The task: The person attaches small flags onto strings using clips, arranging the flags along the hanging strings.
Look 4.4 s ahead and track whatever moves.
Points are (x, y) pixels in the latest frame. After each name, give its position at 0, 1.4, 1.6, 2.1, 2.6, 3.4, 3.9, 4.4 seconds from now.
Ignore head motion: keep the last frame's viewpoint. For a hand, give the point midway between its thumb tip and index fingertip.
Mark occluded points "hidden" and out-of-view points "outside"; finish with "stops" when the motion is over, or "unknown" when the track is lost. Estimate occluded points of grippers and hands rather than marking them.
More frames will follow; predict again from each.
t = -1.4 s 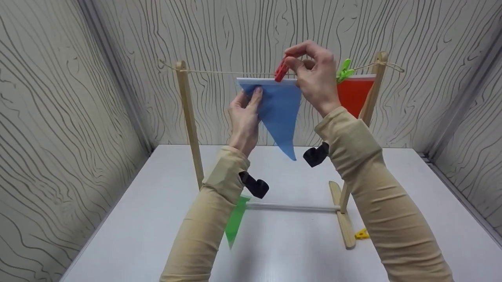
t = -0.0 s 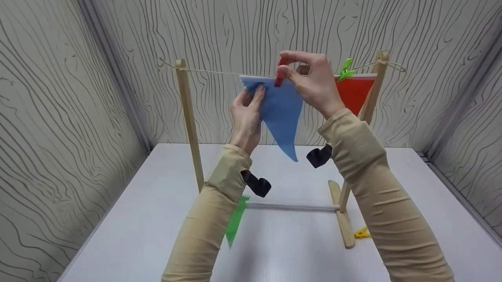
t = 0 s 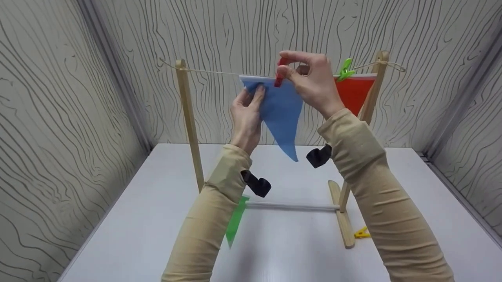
left hand: (268, 91) (259, 108) (257, 117) (251, 144) (241, 168) (230, 201) (229, 210) (230, 213)
right hand: (284, 70) (288, 74) (291, 79) (298, 108) (309, 143) (341, 193) (363, 208) (374, 224)

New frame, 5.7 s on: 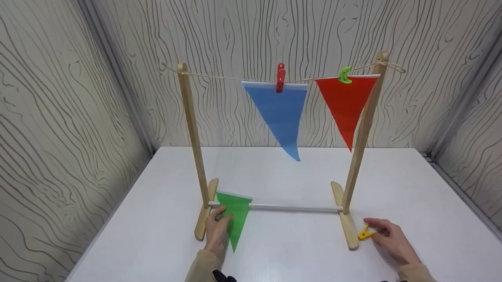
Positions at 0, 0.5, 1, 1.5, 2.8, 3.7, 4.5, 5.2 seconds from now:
green triangular flag: (235, 215) (236, 218) (235, 220) (232, 220) (223, 207) (221, 196) (224, 195) (227, 191)
yellow clothespin: (366, 233) (367, 234) (368, 234) (369, 231) (362, 214) (347, 199) (340, 188) (335, 180)
left hand: (234, 217) (236, 216) (233, 215) (226, 213) (225, 200) (221, 184) (224, 181) (224, 175)
right hand: (375, 233) (374, 234) (376, 238) (376, 233) (371, 208) (361, 201) (356, 192) (349, 184)

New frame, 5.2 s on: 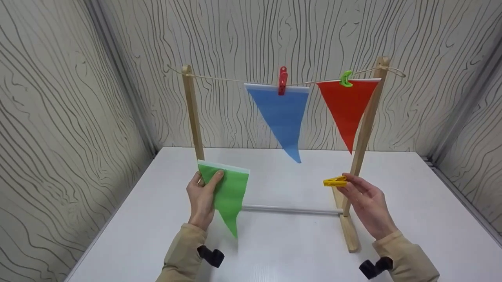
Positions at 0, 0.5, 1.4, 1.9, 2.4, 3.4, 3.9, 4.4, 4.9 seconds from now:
green triangular flag: (228, 191) (225, 178) (223, 149) (224, 135) (223, 125) (222, 114) stops
yellow clothespin: (335, 182) (325, 168) (299, 134) (276, 113) (253, 91) (229, 71) (226, 76) stops
left hand: (225, 176) (222, 166) (215, 139) (215, 124) (214, 113) (214, 98) (214, 95) (216, 94) (216, 99)
right hand: (350, 187) (339, 175) (314, 137) (291, 115) (267, 92) (238, 67) (235, 73) stops

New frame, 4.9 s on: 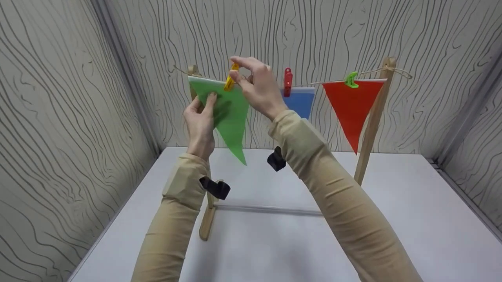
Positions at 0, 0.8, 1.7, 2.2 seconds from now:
yellow clothespin: (231, 78) (231, 88) (231, 75) (228, 75)
right hand: (236, 73) (247, 84) (231, 86) (229, 83)

